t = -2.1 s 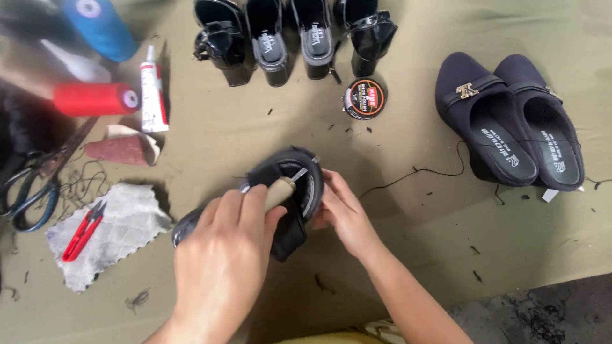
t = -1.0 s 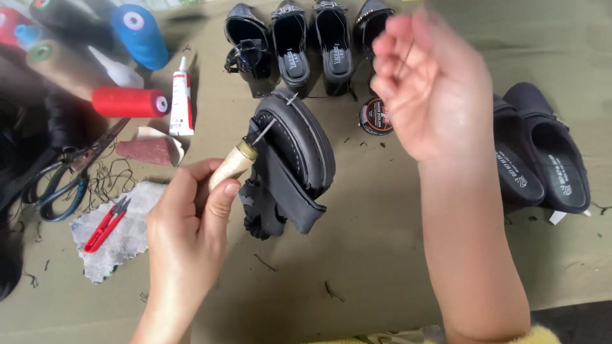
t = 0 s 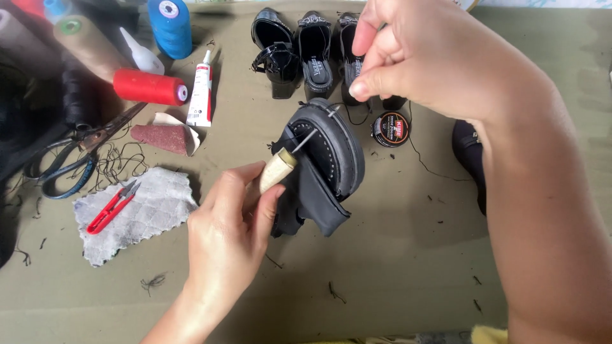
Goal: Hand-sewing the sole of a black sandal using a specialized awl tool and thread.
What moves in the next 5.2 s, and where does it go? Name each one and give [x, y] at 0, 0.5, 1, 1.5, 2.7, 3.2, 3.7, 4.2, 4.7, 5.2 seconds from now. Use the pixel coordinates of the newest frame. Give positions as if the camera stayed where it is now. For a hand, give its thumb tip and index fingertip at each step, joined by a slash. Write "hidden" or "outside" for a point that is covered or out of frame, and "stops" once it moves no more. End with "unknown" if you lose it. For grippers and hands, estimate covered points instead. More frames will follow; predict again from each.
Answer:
black sandal: [314, 172] [315, 169] [315, 169] [315, 169] [315, 170] [317, 174] [303, 176] [292, 178] stops
wooden-handled awl: [280, 166] [283, 164] [283, 165] [283, 167] [284, 168] [291, 173] [277, 180] [273, 190] [272, 202] [262, 210]
long black thread: [413, 143] [417, 157] [413, 160] [406, 160] hidden hidden hidden hidden hidden hidden
left hand: [274, 190]/[259, 172] [277, 189]/[260, 172] [278, 189]/[261, 173] [276, 190]/[262, 175] [277, 189]/[260, 177] [284, 193]/[274, 166] [264, 208]/[276, 192] [257, 216]/[277, 212] [264, 237]/[258, 218] [247, 239]/[260, 225]
right hand: [360, 92]/[363, 66] [353, 112]/[351, 80] [353, 118]/[351, 86] [356, 111]/[348, 97] [365, 130]/[352, 116] [334, 152]/[354, 132] [321, 143]/[338, 130] [318, 146]/[334, 132] [316, 148]/[330, 128] [313, 155]/[323, 133]

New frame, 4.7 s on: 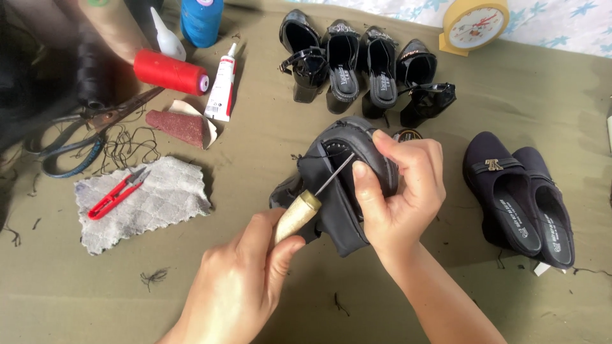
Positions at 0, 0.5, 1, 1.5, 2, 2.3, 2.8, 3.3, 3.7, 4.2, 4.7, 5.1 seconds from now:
black sandal: [335, 188] [333, 191] [341, 183] [347, 185] [346, 188] [348, 188] [347, 191] [339, 190] [344, 205] [334, 207] [337, 203] [336, 202]
wooden-handled awl: [302, 209] [290, 217] [279, 231] [288, 209] [301, 224] [296, 212] [293, 208] [312, 209] [312, 170] [334, 175] stops
long black thread: hidden hidden hidden [361, 169] [363, 174] [363, 169] [365, 183] [415, 196] [454, 205] [450, 207] [451, 200] [418, 198]
left hand: [293, 245]/[283, 224] [277, 246]/[284, 231] [265, 248]/[269, 268] [279, 233]/[273, 216] [290, 250]/[288, 234] [287, 240]/[282, 217] [285, 222]/[291, 203] [301, 223]/[309, 205] [307, 183]/[310, 175] [333, 186]/[320, 179] [331, 183]/[319, 178] [329, 182]/[318, 179]
right hand: [362, 162]/[377, 143] [359, 169]/[371, 148] [380, 154]/[393, 132] [383, 161]/[395, 142] [389, 166]/[401, 148] [387, 169]/[401, 151] [386, 179]/[396, 158] [386, 177]/[395, 158] [392, 186]/[400, 174] [394, 195]/[388, 186] [394, 179]/[391, 183] [415, 181]/[417, 184]

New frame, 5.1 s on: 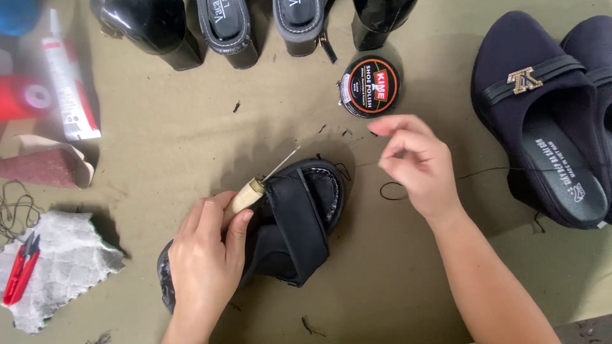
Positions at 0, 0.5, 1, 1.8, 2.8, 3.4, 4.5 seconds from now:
black sandal: [263, 234] [264, 234] [263, 237] [265, 237] [280, 245] [277, 242] [245, 250]
wooden-handled awl: [250, 193] [249, 194] [248, 191] [247, 190] [305, 151] [280, 138] [230, 149]
long black thread: [394, 187] [388, 181] [387, 161] [443, 162] [449, 162] [443, 162] [361, 162]
left hand: [243, 211]/[231, 205] [244, 212]/[231, 204] [246, 210]/[231, 199] [246, 211]/[228, 201] [322, 167]/[310, 162] [319, 168]/[313, 164] [272, 170]/[266, 166]
right hand: [385, 161]/[388, 168] [407, 147]/[420, 149] [436, 135]/[445, 132] [522, 151]/[527, 160] [356, 183]/[354, 181] [357, 177]/[360, 181] [373, 165]/[370, 164]

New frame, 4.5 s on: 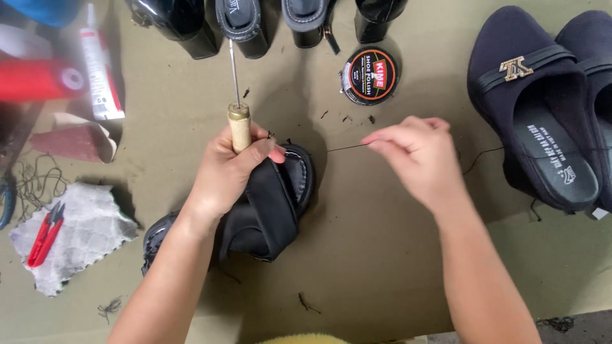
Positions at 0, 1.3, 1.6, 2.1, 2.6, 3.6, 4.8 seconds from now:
black sandal: [249, 212] [218, 224] [225, 220] [218, 229] [219, 244] [257, 215] [262, 200]
wooden-handled awl: [239, 119] [161, 221] [160, 220] [159, 226] [143, 233] [241, 201] [267, 198]
long black thread: [361, 145] [433, 119] stops
left hand: [276, 141]/[271, 137] [158, 232]/[164, 206] [153, 237]/[160, 212] [153, 243]/[159, 217] [137, 252]/[139, 222] [233, 209]/[229, 188] [265, 208]/[243, 185]
right hand: [371, 143]/[368, 142] [264, 207]/[303, 152] [293, 219]/[319, 163] [256, 239]/[272, 195] [272, 269]/[283, 214] [286, 244]/[287, 200] [289, 233]/[292, 203]

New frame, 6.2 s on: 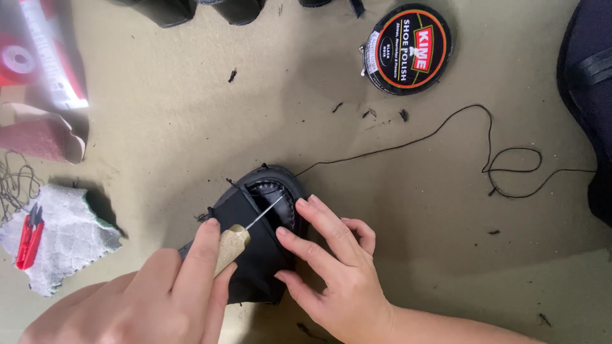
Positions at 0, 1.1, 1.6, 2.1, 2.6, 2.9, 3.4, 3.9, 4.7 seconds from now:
black sandal: [244, 244] [259, 236] [263, 236] [270, 233] [259, 256] outside hidden outside outside
wooden-handled awl: [232, 242] [261, 224] [265, 221] [272, 213] [256, 229] [174, 337] hidden outside outside
long black thread: [487, 113] [487, 113] [487, 113] [487, 113] [488, 109] [477, 163] outside [225, 28] [268, 88]
left hand: [217, 263]/[202, 225] [250, 229]/[223, 211] [266, 226]/[233, 208] [272, 221]/[238, 216] [247, 240]/[218, 258] outside/[153, 326] unknown
right hand: [280, 265]/[280, 236] [285, 263]/[286, 238] [286, 264]/[286, 237] [283, 264]/[287, 237] [353, 223]/[343, 219] [307, 238]/[288, 228] unknown

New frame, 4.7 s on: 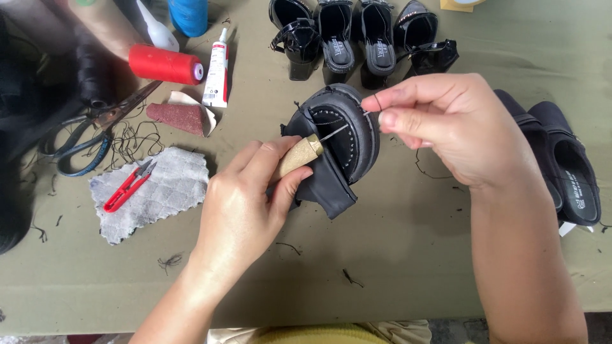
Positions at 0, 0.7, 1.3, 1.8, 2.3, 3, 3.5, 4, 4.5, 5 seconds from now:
black sandal: [330, 153] [335, 160] [335, 160] [331, 159] [325, 161] [326, 151] [323, 144] [320, 151] [343, 160] [334, 180]
wooden-handled awl: [305, 151] [316, 162] [317, 161] [309, 162] [294, 161] [302, 161] [294, 162] [300, 178] [313, 194] [351, 195]
long black thread: [378, 103] [390, 116] [416, 175] [393, 115] [371, 124] [446, 167] [445, 166] [450, 167] [463, 168] [474, 166]
left hand: [305, 169]/[297, 146] [314, 177]/[307, 154] [314, 177]/[307, 153] [309, 178]/[313, 162] [285, 170]/[299, 174] [293, 177]/[312, 173] [286, 178]/[300, 162] [296, 206]/[282, 172] [311, 213]/[307, 192] [350, 208]/[344, 198]
right hand: [383, 119]/[370, 102] [384, 140]/[385, 128] [377, 152]/[389, 127] [373, 161]/[384, 128] [386, 130]/[385, 126] [346, 147]/[373, 128] [344, 136]/[369, 121] [354, 139]/[374, 122] [394, 142]/[413, 128] [394, 181]/[407, 171]

